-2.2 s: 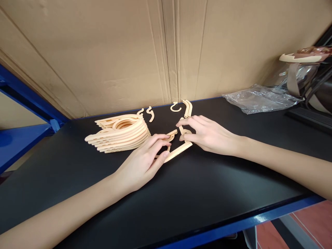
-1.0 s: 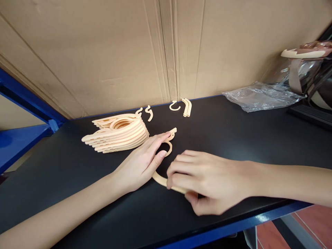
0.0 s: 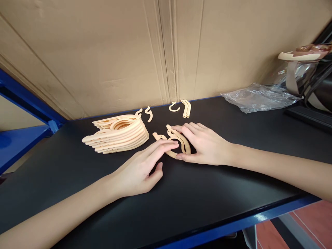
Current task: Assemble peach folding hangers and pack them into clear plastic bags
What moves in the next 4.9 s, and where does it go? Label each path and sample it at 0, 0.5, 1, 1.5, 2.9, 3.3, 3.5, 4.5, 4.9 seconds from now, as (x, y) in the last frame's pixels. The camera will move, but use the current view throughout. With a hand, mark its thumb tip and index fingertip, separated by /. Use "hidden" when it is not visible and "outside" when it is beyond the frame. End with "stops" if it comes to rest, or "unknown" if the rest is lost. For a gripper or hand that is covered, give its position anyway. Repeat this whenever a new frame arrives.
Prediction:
peach folding hanger: (173, 144) (174, 146) (173, 158) (171, 158) (114, 123) stops
left hand: (158, 161)/(180, 146) (168, 161)/(176, 141) (175, 173)/(175, 140) (174, 173)/(174, 137) (119, 129)/(122, 109) (103, 143)/(103, 106) (105, 139)/(106, 108) (108, 148)/(111, 131) (108, 148)/(110, 132)
right hand: (176, 159)/(173, 130) (178, 158)/(176, 139) (181, 166)/(174, 149) (178, 168)/(177, 144) (179, 152)/(182, 152) stops

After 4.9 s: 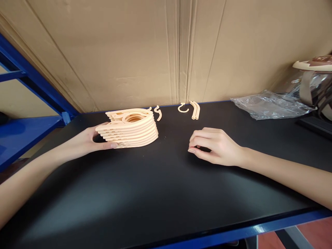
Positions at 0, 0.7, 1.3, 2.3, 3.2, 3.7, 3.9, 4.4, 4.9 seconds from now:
peach hanger hook: (183, 109) (183, 109) (183, 109) (183, 109) (182, 110) (186, 135) (187, 136) (190, 143) (198, 150)
peach hanger arm: (195, 110) (195, 110) (195, 110) (195, 110) (195, 110) (194, 106) (194, 109) (197, 118) (199, 131)
peach hanger arm: (198, 109) (198, 109) (198, 109) (198, 109) (198, 109) (198, 105) (197, 107) (199, 115) (200, 128)
small notched hanger end piece: (158, 113) (158, 113) hidden (180, 130) (181, 135) (173, 131) (174, 131) (175, 132) (181, 137)
small notched hanger end piece: (149, 109) (149, 109) (152, 109) (174, 129) (175, 135) (168, 131) (170, 132) (171, 132) (177, 137)
right hand: (191, 150)/(194, 151) (192, 150)/(195, 152) (204, 128)/(207, 133) (197, 131)/(196, 129) (188, 120)/(180, 112) (196, 124)/(189, 117) (198, 122)/(195, 119) (207, 122)/(207, 122) (205, 131)/(199, 127)

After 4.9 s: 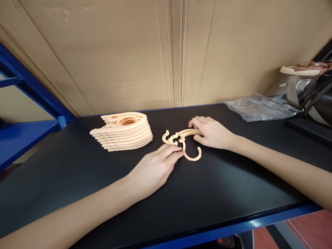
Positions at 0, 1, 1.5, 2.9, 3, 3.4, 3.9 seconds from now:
peach hanger hook: (190, 152) (192, 152) (188, 153) (182, 134) (181, 135) (180, 132) (182, 127)
peach hanger arm: (192, 133) (191, 133) (185, 136) (200, 151) (197, 159) (182, 162) (174, 160)
left hand: (174, 159)/(185, 155) (187, 173)/(193, 160) (180, 159)/(181, 152) (187, 174)/(193, 165) (188, 175)/(194, 164) (188, 173)/(186, 171) (175, 166)/(176, 154)
right hand: (197, 133)/(192, 130) (194, 134)/(192, 131) (186, 146)/(184, 148) (190, 132)/(194, 138) (188, 135)/(191, 141) (187, 132)/(187, 137) (186, 132)/(186, 131)

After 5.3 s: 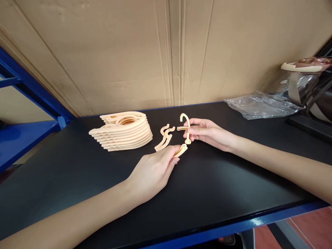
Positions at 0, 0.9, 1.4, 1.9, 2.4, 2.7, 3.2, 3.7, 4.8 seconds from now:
peach hanger hook: (186, 125) (183, 131) (183, 130) (181, 129) (183, 128) (184, 127) (182, 130) (172, 136) (174, 139)
peach hanger arm: (176, 154) (178, 159) (178, 158) (175, 158) (173, 157) (174, 157) (171, 159) (154, 174) (149, 172)
peach hanger arm: (183, 129) (183, 129) (183, 129) (183, 129) (183, 129) (183, 129) (183, 129) (192, 129) (187, 153)
left hand: (175, 158)/(181, 152) (179, 161)/(183, 159) (178, 160)/(184, 151) (177, 159)/(180, 154) (175, 159)/(175, 158) (175, 159)/(174, 160) (175, 160)/(176, 157) (177, 152)/(179, 143) (174, 145)/(183, 153)
right hand: (189, 132)/(185, 129) (186, 141)/(184, 137) (186, 140)/(187, 136) (184, 138)/(177, 124) (184, 136)/(182, 126) (184, 136)/(183, 126) (183, 141)/(182, 131) (190, 131)/(191, 128) (183, 159)/(198, 156)

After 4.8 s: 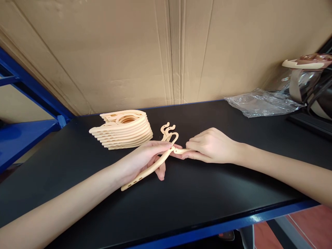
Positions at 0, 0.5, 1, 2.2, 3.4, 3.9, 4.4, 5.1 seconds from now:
peach hanger hook: (174, 138) (173, 137) (174, 138) (181, 139) (187, 133) (195, 127) (195, 128) (195, 122)
peach hanger arm: (149, 170) (149, 173) (150, 176) (146, 171) (181, 160) (199, 150) (198, 151) (191, 140)
peach hanger arm: (187, 151) (186, 152) (185, 155) (191, 152) (190, 128) (194, 122) (194, 124) (197, 119)
small notched hanger end piece: (168, 133) (168, 133) (168, 133) (168, 133) (168, 133) (168, 136) (172, 141) (173, 149)
left hand: (175, 144)/(183, 151) (175, 146)/(181, 149) (176, 149)/(182, 153) (175, 159)/(172, 165) (180, 163)/(177, 160) (174, 154)/(175, 144) (173, 154)/(174, 145) (159, 149)/(169, 147)
right hand: (183, 157)/(198, 154) (182, 158)/(196, 153) (183, 162)/(196, 154) (182, 163)/(197, 153) (194, 135)/(191, 137) (206, 127)/(196, 131) (201, 125)/(194, 126) (189, 143)/(191, 145)

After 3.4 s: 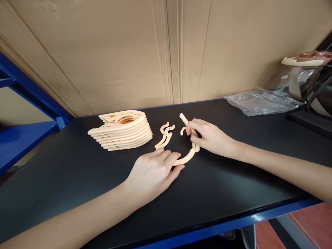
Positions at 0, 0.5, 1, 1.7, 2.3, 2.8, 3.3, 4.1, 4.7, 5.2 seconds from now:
peach hanger hook: (187, 133) (195, 126) (195, 127) (195, 121) (192, 121) (189, 123) (191, 122) (188, 127) (188, 132) (187, 134)
peach hanger arm: (182, 160) (199, 149) (198, 150) (191, 140) (188, 142) (188, 142) (186, 146) (186, 149) (185, 152) (186, 154)
peach hanger arm: (190, 127) (193, 121) (194, 124) (197, 119) (190, 116) (188, 119) (189, 117) (187, 123) (189, 129) (188, 130)
small notched hanger end piece: (167, 137) (168, 136) (172, 141) (173, 149) (174, 163) (170, 146) (170, 151) (172, 154) (171, 157) (173, 158)
left hand: (180, 164)/(177, 160) (175, 154)/(175, 144) (173, 154)/(174, 145) (159, 149)/(169, 147) (181, 163)/(164, 163) (173, 149)/(165, 158) (172, 152)/(167, 158) (173, 156)/(164, 159) (175, 156)/(164, 160) (178, 163)/(165, 161)
right hand: (194, 135)/(191, 137) (206, 126)/(196, 131) (201, 125)/(194, 126) (189, 142)/(191, 145) (185, 145)/(185, 144) (187, 145)/(184, 145) (186, 150)/(186, 149) (185, 157)/(187, 156) (184, 160)/(190, 158) (184, 161)/(191, 160)

